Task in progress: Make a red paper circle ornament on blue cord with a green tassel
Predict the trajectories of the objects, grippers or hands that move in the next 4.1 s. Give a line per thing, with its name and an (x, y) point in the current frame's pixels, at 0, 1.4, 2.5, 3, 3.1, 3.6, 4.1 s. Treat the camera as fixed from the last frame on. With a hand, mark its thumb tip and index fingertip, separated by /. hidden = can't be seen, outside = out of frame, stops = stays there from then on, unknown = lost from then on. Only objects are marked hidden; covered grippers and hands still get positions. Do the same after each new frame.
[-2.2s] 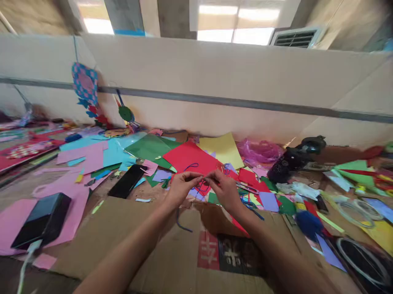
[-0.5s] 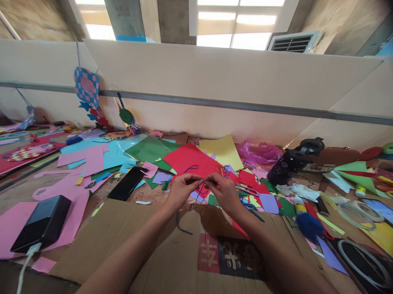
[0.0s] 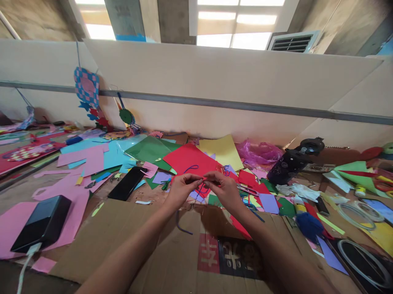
blue cord: (198, 191) (198, 190) (197, 191) (199, 191) (199, 191) (199, 190) (185, 198)
left hand: (205, 181)/(203, 180) (206, 182)/(203, 181) (204, 181)/(200, 187) (206, 181)/(200, 188) (206, 180)/(200, 187) (201, 180)/(199, 186) (197, 177)/(195, 182)
right hand: (205, 182)/(203, 178) (206, 182)/(205, 184) (203, 185)/(200, 182) (204, 184)/(201, 184) (204, 184)/(201, 184) (204, 184)/(202, 184) (207, 185)/(205, 186)

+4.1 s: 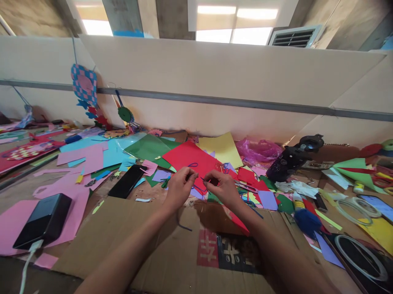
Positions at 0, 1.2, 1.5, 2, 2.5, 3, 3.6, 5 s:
blue cord: (184, 196) (188, 174) (188, 176) (187, 182) (189, 199) (182, 200) (183, 200) (176, 207)
thin wire threader: (203, 179) (204, 182) (204, 181) (199, 190) (197, 191) (194, 192) (192, 193) hidden
left hand: (196, 175)/(195, 180) (163, 151)/(161, 157) (171, 153)/(168, 158) (178, 156)/(174, 162) (199, 182)/(195, 186) (182, 190)/(178, 195) (169, 203)/(165, 208) (150, 206)/(152, 214)
right hand: (206, 182)/(204, 184) (205, 184)/(206, 183) (205, 183)/(205, 182) (199, 195)/(197, 192) (193, 194)/(195, 185) (193, 195)/(196, 192) (191, 196)/(193, 193) (169, 212)/(168, 214)

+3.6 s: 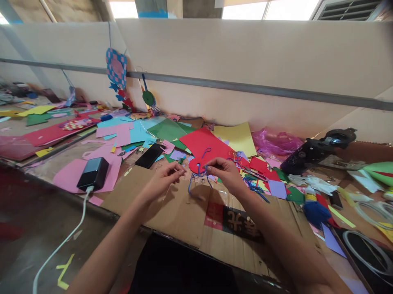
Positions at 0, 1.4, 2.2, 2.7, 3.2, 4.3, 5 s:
blue cord: (195, 175) (189, 180) (176, 181) (181, 178) (177, 181) stops
thin wire threader: (206, 167) hidden (187, 174) (174, 188) (195, 203) (206, 216) (200, 218)
left hand: (186, 171)/(182, 176) (173, 168)/(172, 175) (156, 175)/(157, 181) (172, 185)/(172, 191) (190, 201)/(191, 204) (199, 216)/(195, 220) (200, 218)/(195, 222)
right hand: (204, 168)/(206, 168) (183, 183)/(182, 184) (189, 176)/(186, 177) (176, 187)/(177, 192) (196, 202)/(198, 206) (204, 219)/(206, 212) (201, 220)/(203, 220)

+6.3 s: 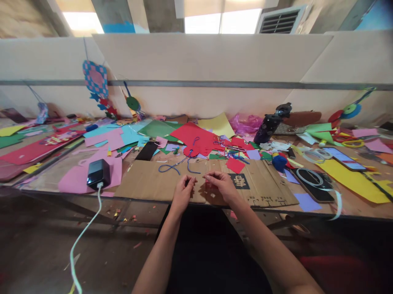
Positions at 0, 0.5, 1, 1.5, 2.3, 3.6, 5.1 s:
blue cord: (177, 164) (177, 164) (177, 164) (177, 164) (185, 163) (178, 160) (188, 156)
thin wire threader: (204, 176) (202, 178) (205, 179) (204, 183) (207, 164) (183, 155) (190, 150)
left hand: (196, 177)/(194, 183) (202, 180)/(199, 186) (200, 176)/(200, 177) (200, 179)/(199, 183) (189, 162)/(189, 164) (181, 159)/(179, 162) (188, 151)/(187, 153)
right hand: (204, 176)/(205, 177) (203, 178)/(204, 178) (204, 180)/(206, 184) (204, 183)/(204, 185) (207, 165)/(210, 165) (185, 153)/(187, 154) (191, 149)/(194, 152)

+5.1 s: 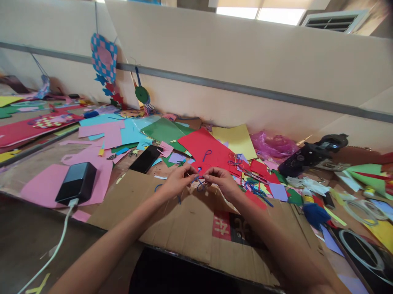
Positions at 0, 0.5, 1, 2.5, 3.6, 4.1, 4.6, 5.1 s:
blue cord: (196, 180) (198, 180) (200, 182) (201, 183) (202, 183) (203, 184) (203, 182) (191, 180)
left hand: (198, 175)/(196, 176) (203, 175)/(198, 177) (202, 177)/(202, 178) (205, 181)/(205, 181) (206, 183)/(206, 183) (204, 183)/(207, 184) (204, 175)/(200, 176) (193, 167)/(188, 167)
right hand: (203, 176)/(205, 177) (202, 178)/(204, 179) (201, 180)/(203, 182) (205, 184)/(205, 187) (205, 185)/(205, 187) (205, 186)/(204, 187) (204, 184)/(203, 185) (205, 184)/(208, 185)

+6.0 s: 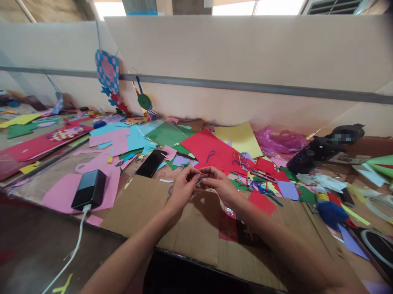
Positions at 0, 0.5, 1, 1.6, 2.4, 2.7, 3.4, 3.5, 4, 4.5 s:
right hand: (200, 181)/(200, 173) (199, 180)/(201, 177) (202, 179)/(204, 177) (203, 177)/(202, 179) (204, 177)/(205, 181) (204, 178)/(204, 181) (205, 177)/(205, 180) (204, 177)/(205, 179) (202, 179)/(202, 180) (206, 176)/(206, 180)

